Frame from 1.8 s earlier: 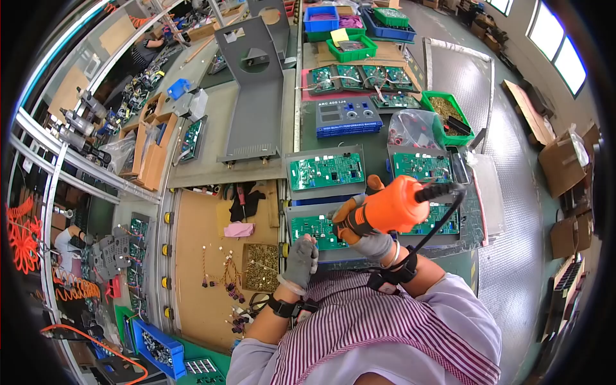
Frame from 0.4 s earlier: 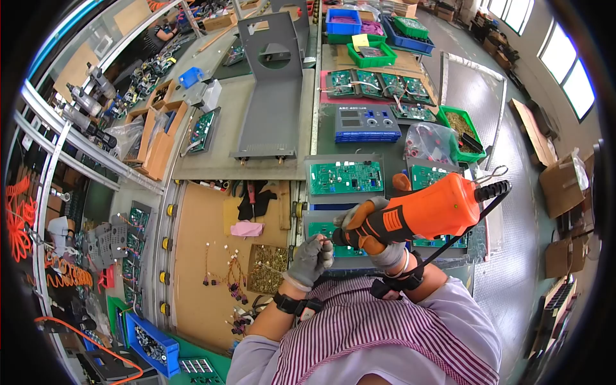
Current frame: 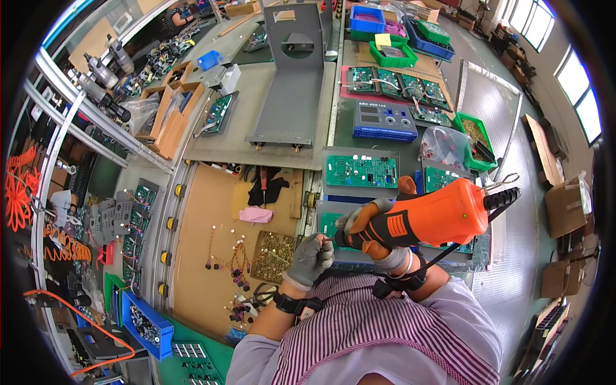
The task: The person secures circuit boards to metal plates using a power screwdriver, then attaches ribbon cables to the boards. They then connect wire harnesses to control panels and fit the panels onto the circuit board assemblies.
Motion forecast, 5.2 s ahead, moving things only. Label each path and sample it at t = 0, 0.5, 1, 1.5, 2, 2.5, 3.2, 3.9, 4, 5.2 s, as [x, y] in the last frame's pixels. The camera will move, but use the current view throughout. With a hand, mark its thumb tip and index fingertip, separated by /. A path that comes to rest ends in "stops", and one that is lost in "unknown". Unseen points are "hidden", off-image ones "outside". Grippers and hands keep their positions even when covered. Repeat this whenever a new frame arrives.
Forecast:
orange power screwdriver: [414, 220] [370, 213] [349, 236] [336, 255] [335, 242] [335, 234] [349, 220] [390, 184] [392, 185] [361, 184]
left hand: [318, 236]/[324, 243] [302, 239]/[308, 243] [314, 241]/[316, 244] [317, 242]/[320, 245] [318, 242]/[321, 242] [315, 242]/[320, 241] [315, 239]/[315, 245] [306, 228]/[309, 230] [307, 225]/[310, 228] [326, 225]/[318, 230]
right hand: [366, 249]/[360, 226] [331, 240]/[332, 227] [321, 251]/[317, 235] [318, 266]/[313, 236] [324, 254]/[312, 230] [326, 240]/[315, 228] [312, 250]/[310, 231] [344, 209]/[344, 190] [345, 208]/[340, 193] [324, 203]/[323, 192]

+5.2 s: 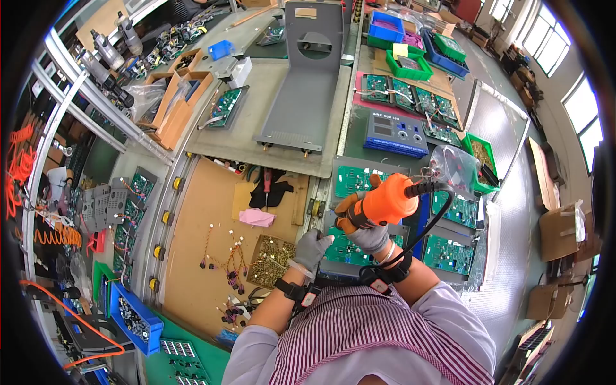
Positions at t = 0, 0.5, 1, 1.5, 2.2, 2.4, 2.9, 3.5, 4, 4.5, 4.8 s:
orange power screwdriver: [379, 206] [380, 205] [371, 212] [354, 181] [355, 194] [361, 190] [366, 188] [359, 189] [364, 221] [374, 234] [372, 243]
right hand: [339, 222]/[340, 210] [337, 222]/[342, 206] [330, 226]/[337, 205] [322, 210]/[326, 195] [322, 218]/[325, 205] [324, 214]/[328, 206] [328, 210]/[331, 203] [325, 210]/[330, 202] [329, 231]/[339, 188] [330, 256]/[334, 218] [329, 263]/[330, 239]

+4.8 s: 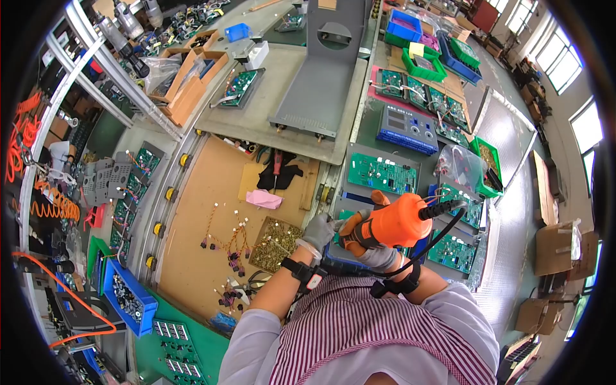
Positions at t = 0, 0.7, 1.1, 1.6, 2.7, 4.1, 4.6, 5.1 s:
orange power screwdriver: [389, 225] [387, 243] [381, 235] [369, 221] [526, 217] [480, 186] [464, 169] [505, 181]
left hand: [333, 220]/[332, 223] [337, 220]/[335, 223] [338, 219]/[336, 220] [337, 223]/[333, 219] [416, 204]/[416, 207] [401, 195]/[398, 165] [399, 195]/[397, 165] [394, 169]/[396, 165]
right hand: [344, 243]/[349, 218] [353, 256]/[366, 211] [349, 254]/[351, 214] [334, 246]/[337, 222] [511, 220]/[505, 194] [451, 179]/[458, 174] [440, 175]/[444, 163] [474, 171]/[476, 165]

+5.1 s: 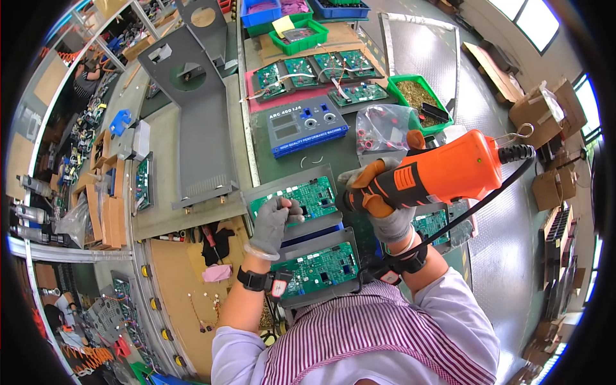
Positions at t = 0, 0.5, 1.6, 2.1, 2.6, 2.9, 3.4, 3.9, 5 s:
orange power screwdriver: [424, 179] [394, 187] [342, 175] [309, 163] [288, 158] [307, 183] [298, 205] [264, 194] [269, 198]
left hand: [288, 207]/[289, 200] [286, 219]/[296, 224] [262, 217]/[269, 220] [246, 224]/[250, 224] [253, 221]/[256, 220] [253, 222]/[257, 223] [250, 231]/[258, 234] [251, 221]/[251, 229] [236, 227]/[235, 222]
right hand: [361, 195]/[363, 183] [332, 211]/[333, 200] [287, 198]/[291, 190] [271, 191]/[273, 182] [258, 195]/[267, 161] [251, 217]/[255, 199] [247, 235]/[246, 223] [232, 233]/[234, 224] [227, 228]/[229, 216]

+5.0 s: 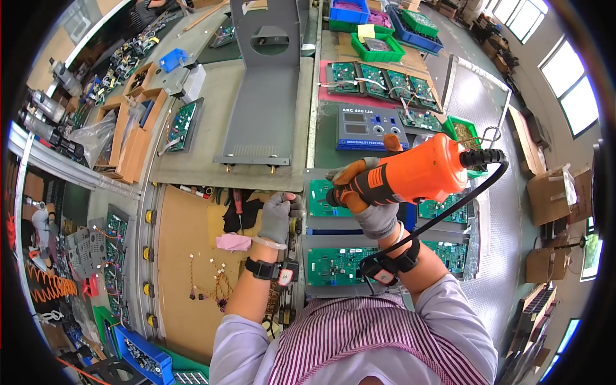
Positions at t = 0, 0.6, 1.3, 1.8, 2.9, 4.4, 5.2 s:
orange power screwdriver: [396, 178] [426, 186] [463, 173] [448, 161] [479, 228] [487, 276] [417, 162]
left hand: [290, 200]/[292, 195] [314, 201]/[319, 204] [365, 197]/[358, 181] [366, 212]/[364, 188] [259, 245]/[254, 245] [330, 249]/[333, 250] [304, 201]/[310, 208]
right hand: [337, 193]/[342, 183] [365, 193]/[368, 186] [424, 168]/[431, 164] [414, 164]/[422, 157] [446, 237]/[443, 215] [458, 297]/[444, 272] [367, 185]/[366, 162]

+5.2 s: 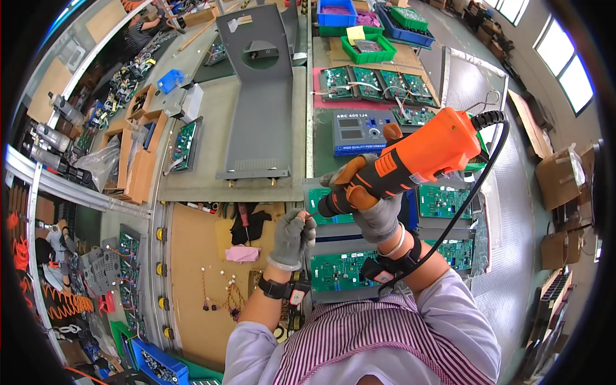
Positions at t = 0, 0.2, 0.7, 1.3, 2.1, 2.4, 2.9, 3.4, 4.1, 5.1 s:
orange power screwdriver: [397, 167] [387, 158] [350, 139] [325, 139] [506, 278] [522, 319] [479, 261] [480, 259] [484, 251] [484, 251]
bunch of grey ribbon cables: [476, 236] [476, 236] [476, 236] [476, 236] [476, 236] [476, 236] [476, 236] [476, 236] [470, 230] [484, 286]
left hand: [299, 211]/[306, 218] [300, 207]/[307, 211] [315, 202]/[305, 203] [314, 203]/[305, 202] [316, 204]/[305, 204] [295, 205]/[286, 206] [284, 287]/[282, 289] [412, 307]/[409, 304] [430, 314]/[427, 313] [482, 307]/[477, 295]
right hand: [346, 195]/[346, 172] [337, 178]/[340, 160] [310, 156]/[314, 151] [289, 169]/[303, 136] [479, 324]/[519, 278] [515, 318]/[549, 305] [489, 263]/[488, 253] [495, 246]/[498, 239] [475, 229]/[474, 224] [478, 295]/[486, 273]

